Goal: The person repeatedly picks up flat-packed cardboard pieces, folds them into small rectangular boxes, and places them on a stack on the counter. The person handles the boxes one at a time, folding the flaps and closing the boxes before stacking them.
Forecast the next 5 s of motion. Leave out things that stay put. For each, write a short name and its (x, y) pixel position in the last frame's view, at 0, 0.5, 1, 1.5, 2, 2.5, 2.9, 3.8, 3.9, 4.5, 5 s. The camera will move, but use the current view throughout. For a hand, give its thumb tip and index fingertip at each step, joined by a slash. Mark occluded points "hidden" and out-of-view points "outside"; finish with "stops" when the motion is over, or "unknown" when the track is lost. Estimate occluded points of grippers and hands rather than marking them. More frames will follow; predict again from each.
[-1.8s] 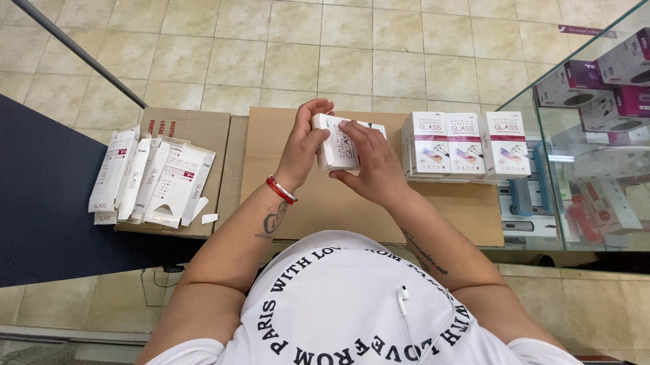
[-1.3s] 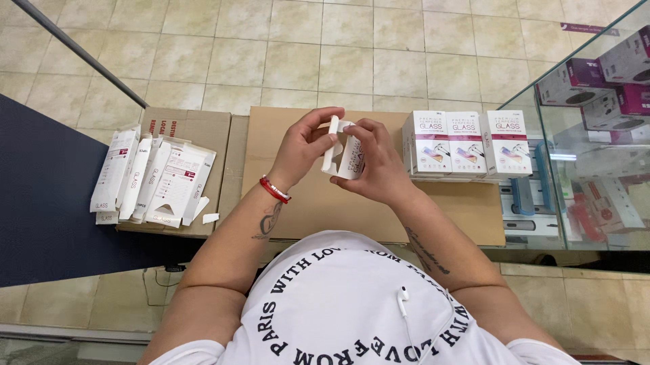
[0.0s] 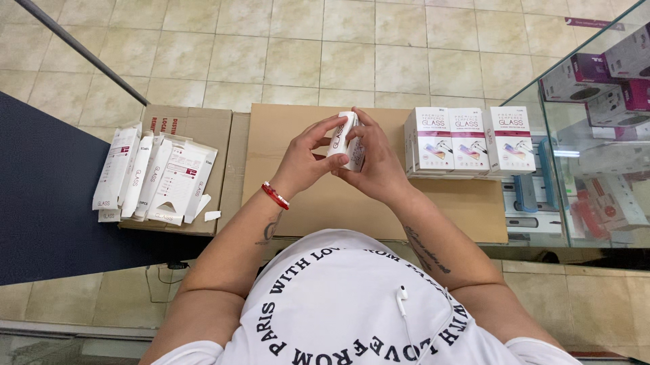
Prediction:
white and magenta screen protector box: (347, 142) (348, 142) (365, 137) (355, 129) (329, 128) (371, 121) (422, 143) (473, 131) (472, 131) (476, 136) (476, 136)
left hand: (349, 158)/(345, 120) (342, 150)/(341, 118) (349, 151)/(341, 126) (325, 129)/(321, 104) (288, 100)/(291, 97) (355, 114)/(336, 102) (419, 160)/(402, 137) (481, 154)/(467, 133) (483, 155)/(466, 132) (356, 175)/(359, 166) (179, 202)/(177, 188)
right hand: (332, 169)/(348, 138) (332, 172)/(345, 133) (350, 155)/(345, 119) (347, 170)/(362, 106) (365, 167)/(365, 140) (394, 163)/(406, 141) (451, 184)/(464, 160) (513, 171)/(513, 152) (510, 172)/(513, 152) (399, 153)/(397, 151) (258, 170)/(254, 173)

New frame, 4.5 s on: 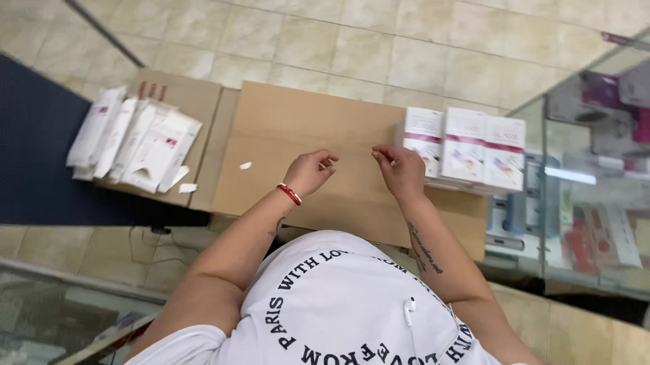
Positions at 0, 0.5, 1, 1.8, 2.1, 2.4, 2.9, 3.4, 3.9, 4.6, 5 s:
white and magenta screen protector box: (94, 127) (94, 127) (105, 124) (251, 115) (311, 130) (326, 147) (353, 156) (349, 155) (352, 164) (331, 159) (351, 153)
left hand: (331, 170)/(336, 161) (150, 171)/(149, 157) (104, 151)/(94, 146) (208, 135)/(209, 127) (260, 147)/(264, 122) (298, 144)/(299, 107) (329, 146)/(335, 128) (332, 144)/(328, 139) (328, 164)/(320, 123) (324, 180)/(322, 116) (317, 153)/(319, 122)
right hand: (377, 154)/(376, 151) (231, 151)/(227, 153) (195, 161)/(192, 158) (267, 118)/(298, 99) (327, 131)/(356, 112) (328, 151)/(363, 127) (360, 163)/(380, 147) (352, 169)/(355, 170) (310, 200)/(323, 150) (305, 191)/(329, 132) (312, 188)/(307, 137)

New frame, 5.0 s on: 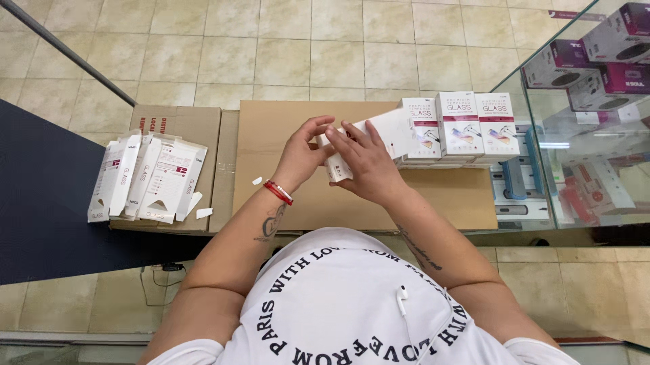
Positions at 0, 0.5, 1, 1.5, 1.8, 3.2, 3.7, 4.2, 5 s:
white and magenta screen protector box: (366, 144) (358, 104) (341, 128) (337, 119) (347, 125) (352, 133) stops
left hand: (336, 148)/(333, 119) (321, 144)/(317, 113) (327, 119)/(322, 87) (318, 100)/(324, 94) (326, 115)/(323, 97) (336, 126)/(336, 98) (336, 134)/(337, 105) (343, 156)/(324, 114) (340, 157)/(338, 126)
right hand: (335, 184)/(327, 133) (364, 127)/(402, 86) (353, 145)/(374, 108) (351, 146)/(348, 122) (342, 155)/(337, 128) (338, 161)/(342, 126) (332, 159)/(343, 124) (336, 158)/(336, 123) (339, 155)/(341, 124)

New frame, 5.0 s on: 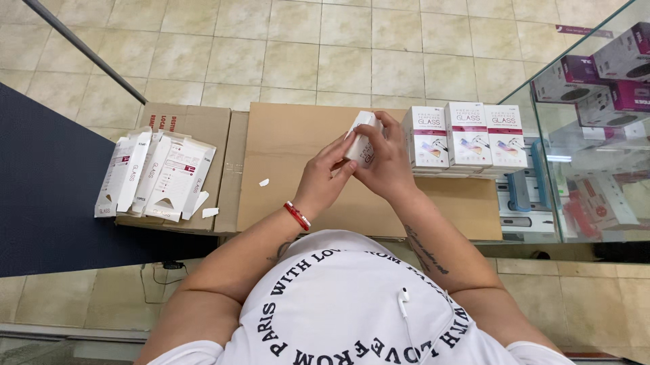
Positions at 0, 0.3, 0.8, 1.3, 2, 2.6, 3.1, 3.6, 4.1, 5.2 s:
white and magenta screen protector box: (364, 139) (353, 126) (358, 125) (418, 140) (435, 128) stops
white and magenta screen protector box: (121, 174) (121, 174) (121, 174) (121, 174) (121, 174) (121, 174) (121, 174) (121, 175) (162, 115) (359, 131)
left hand: (354, 163)/(353, 132) (322, 130)/(318, 107) (311, 108)/(315, 99) (414, 146)/(390, 126) (431, 143)/(415, 127) (351, 152)/(356, 156) (198, 188)/(194, 181) (150, 201)/(139, 184) (147, 155)/(151, 143) (335, 125)/(336, 91)
right hand: (352, 160)/(357, 130) (355, 159)/(378, 107) (395, 156)/(406, 126) (438, 177)/(452, 158) (483, 168)/(492, 150) (435, 151)/(434, 148) (270, 174)/(267, 173) (230, 182)/(226, 181) (252, 162)/(242, 156) (370, 147)/(393, 105)

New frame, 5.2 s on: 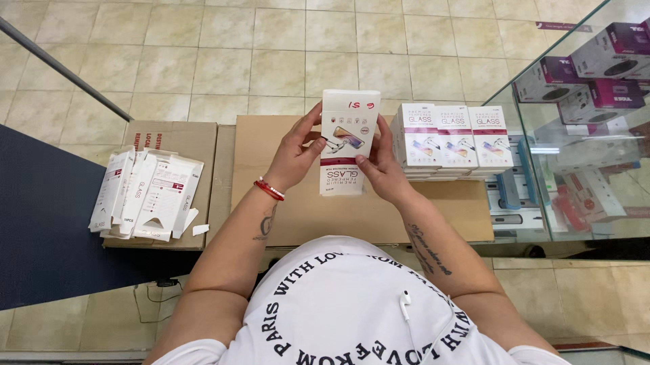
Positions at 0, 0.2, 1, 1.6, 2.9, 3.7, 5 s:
white and magenta screen protector box: (346, 142) (350, 145) (343, 144) (342, 154) (345, 149) (367, 139) (339, 153)
left hand: (322, 138)/(320, 104) (327, 143)/(331, 110) (323, 134)/(320, 124) (336, 151)/(333, 126) (338, 172)/(335, 139) (322, 159)/(295, 115) (318, 138)/(319, 111)
right hand: (358, 157)/(378, 115) (362, 154)/(377, 113) (339, 171)/(336, 135) (328, 188)/(342, 125) (331, 175)/(352, 115) (334, 170)/(325, 133) (359, 159)/(369, 131)

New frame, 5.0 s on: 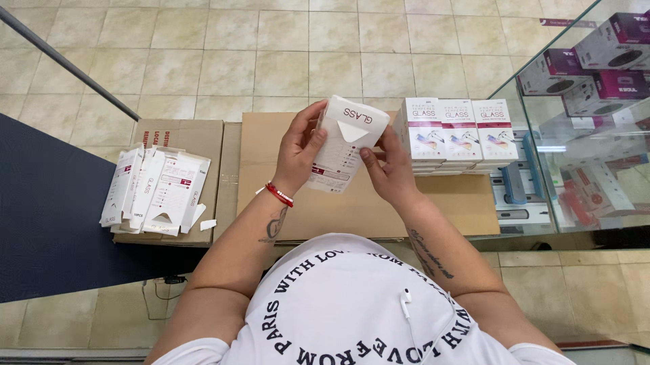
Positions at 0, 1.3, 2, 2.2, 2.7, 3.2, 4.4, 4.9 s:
white and magenta screen protector box: (343, 145) (342, 144) (344, 150) (343, 150) (343, 147) (337, 152) (342, 152) (370, 148)
left hand: (323, 129)/(324, 103) (321, 134)/(321, 119) (328, 131)/(333, 115) (331, 133)/(335, 113) (331, 150)/(336, 109) (334, 170)/(336, 124) (332, 159)/(324, 129) (366, 163)/(359, 143)
right hand: (364, 150)/(374, 123) (336, 171)/(343, 149) (327, 182)/(339, 128) (327, 182)/(337, 129) (329, 177)/(334, 132) (326, 185)/(344, 153) (332, 178)/(340, 140) (364, 170)/(377, 125)

